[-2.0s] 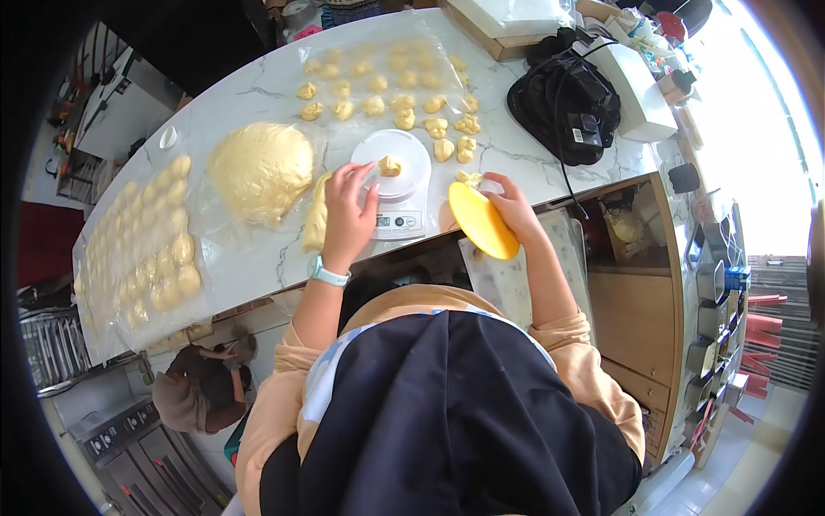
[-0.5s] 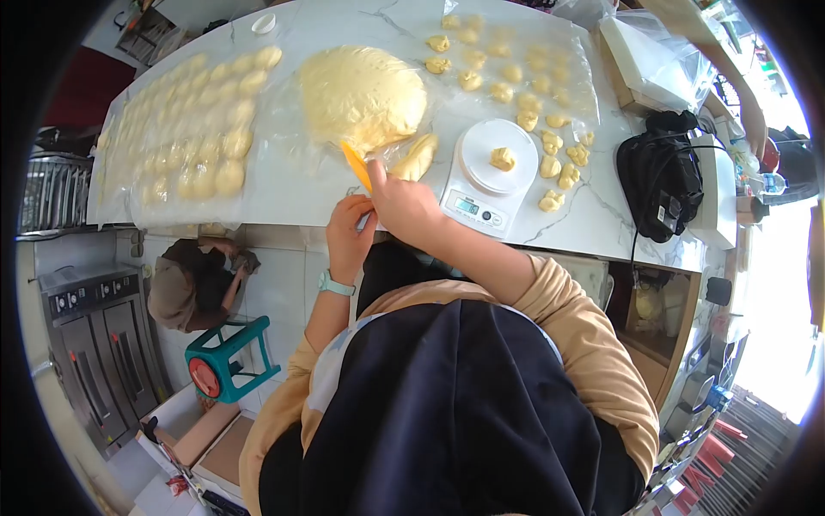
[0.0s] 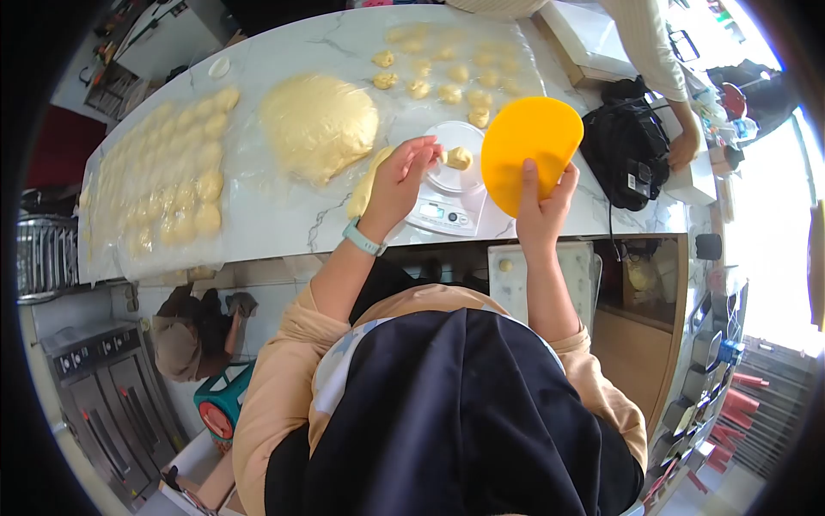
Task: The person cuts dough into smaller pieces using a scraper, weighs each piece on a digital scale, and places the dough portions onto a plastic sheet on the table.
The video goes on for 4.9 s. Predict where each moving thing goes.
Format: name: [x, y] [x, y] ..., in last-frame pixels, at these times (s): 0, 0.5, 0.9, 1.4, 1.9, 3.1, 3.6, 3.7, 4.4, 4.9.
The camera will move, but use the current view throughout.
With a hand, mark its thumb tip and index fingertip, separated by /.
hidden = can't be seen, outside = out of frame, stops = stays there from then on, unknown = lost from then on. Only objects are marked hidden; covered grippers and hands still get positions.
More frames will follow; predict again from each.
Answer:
yellow plastic dough scraper: [530, 152] [561, 162] [499, 130] [625, 203] [649, 245] [518, 144] [534, 142] [517, 134] [349, 178] [332, 194]
long strip of dough: [366, 183] [366, 183] [366, 183] [366, 183] [366, 183] [366, 183] [366, 183] [373, 177] [383, 158] [377, 168]
small dough piece: [459, 159] [459, 159] [459, 159] [474, 151] [541, 192] stops
left hand: [428, 155]/[434, 145] [379, 210]/[348, 201] [369, 224]/[349, 223] [481, 157]/[492, 145] [544, 192]/[555, 176] [411, 151]/[425, 152] [369, 216]/[350, 213] [369, 213]/[351, 210] [363, 219]/[356, 214] [364, 225]/[354, 217]
right hand: [531, 163]/[548, 157] [563, 173]/[579, 169] [501, 147]/[526, 135] [625, 213]/[637, 214] [652, 250]/[658, 253] [519, 155]/[537, 143] [535, 155]/[552, 144] [519, 147]/[542, 134] [377, 195]/[374, 169] [362, 217]/[358, 196]

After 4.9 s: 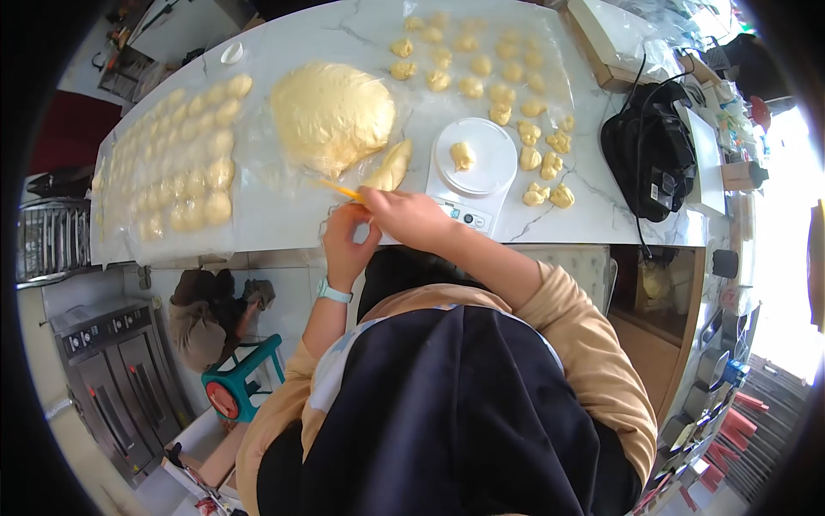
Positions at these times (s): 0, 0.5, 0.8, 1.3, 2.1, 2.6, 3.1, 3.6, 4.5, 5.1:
yellow plastic dough scraper: [343, 191] [573, 179] [626, 207] [618, 214] [614, 211] [615, 182] [333, 178] [541, 163] [621, 200] [651, 276]
long strip of dough: [388, 170] [428, 190] [428, 190] [426, 171] [397, 172] stops
left hand: [375, 223]/[365, 214] [455, 156]/[454, 148] [400, 178]/[396, 163] [408, 183]/[405, 163] [456, 160]/[457, 144] [364, 199]/[358, 188] [361, 218]/[355, 215] [412, 167]/[427, 162] [434, 173]/[435, 161] [441, 138]/[451, 129]
right hand: [373, 216]/[370, 194] [574, 194]/[594, 183] [627, 217]/[640, 214] [620, 220]/[628, 219] [616, 215]/[629, 216] [613, 196]/[623, 189] [358, 207]/[356, 181] [539, 180]/[557, 168] [619, 213]/[633, 208] [652, 284]/[659, 285]

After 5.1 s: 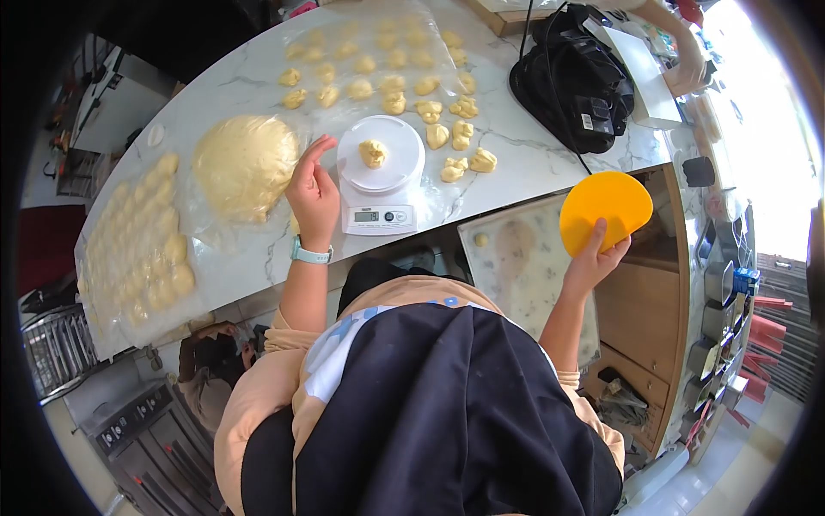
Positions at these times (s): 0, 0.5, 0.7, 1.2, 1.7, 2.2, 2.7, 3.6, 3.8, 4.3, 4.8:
yellow plastic dough scraper: [603, 212] [563, 161] [546, 147] [538, 155] [548, 168] [352, 206] [336, 201] [492, 149] [478, 143] [556, 176] [600, 215]
small dough piece: [374, 152] [374, 152] [374, 152] [374, 152] [373, 156] [370, 153] [370, 153] [370, 153] [370, 153] [379, 153] [498, 139]
left hand: [323, 154]/[329, 142] [299, 188]/[287, 179] [315, 210]/[290, 187] [322, 214]/[298, 193] [361, 154]/[355, 146] [329, 255]/[315, 248] [304, 251]/[299, 249] [321, 252]/[316, 250] [297, 228]/[295, 226] [374, 156]/[382, 149] [485, 135]/[508, 128]
right hand: [606, 221]/[617, 218] [563, 172]/[581, 165] [548, 162]/[566, 151] [540, 168]/[558, 158] [547, 184]/[566, 173] [368, 227]/[373, 195] [348, 224]/[355, 203] [493, 163]/[511, 151] [479, 160]/[497, 146] [555, 191]/[573, 184] [598, 228]/[613, 225]

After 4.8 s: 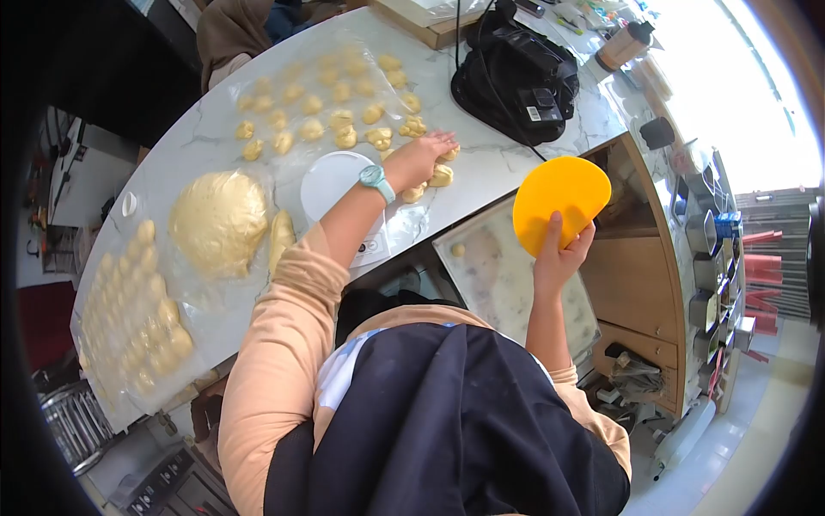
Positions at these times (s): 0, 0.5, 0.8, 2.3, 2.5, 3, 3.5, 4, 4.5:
yellow plastic dough scraper: [559, 203] [284, 237] [238, 270] [422, 136] [401, 125] [534, 159] [321, 214] [244, 303] [403, 174]
small dough piece: hidden hidden [282, 279] [310, 200] [310, 200] [326, 199] [322, 197] stops
left hand: [435, 150]/[457, 138] [287, 275]/[266, 266] [286, 284]/[270, 275] [287, 284]/[261, 270] [302, 267]/[275, 249] [332, 221]/[334, 178] [290, 281]/[277, 296] [288, 308]/[278, 309] [282, 265]/[269, 251]
right hand: [559, 215]/[574, 209] [309, 244]/[305, 218] [270, 279]/[254, 258] [424, 155]/[444, 137] [401, 143]/[421, 125] [538, 172]/[554, 162] [338, 234]/[340, 208] [274, 305]/[262, 291] [405, 194]/[421, 174]

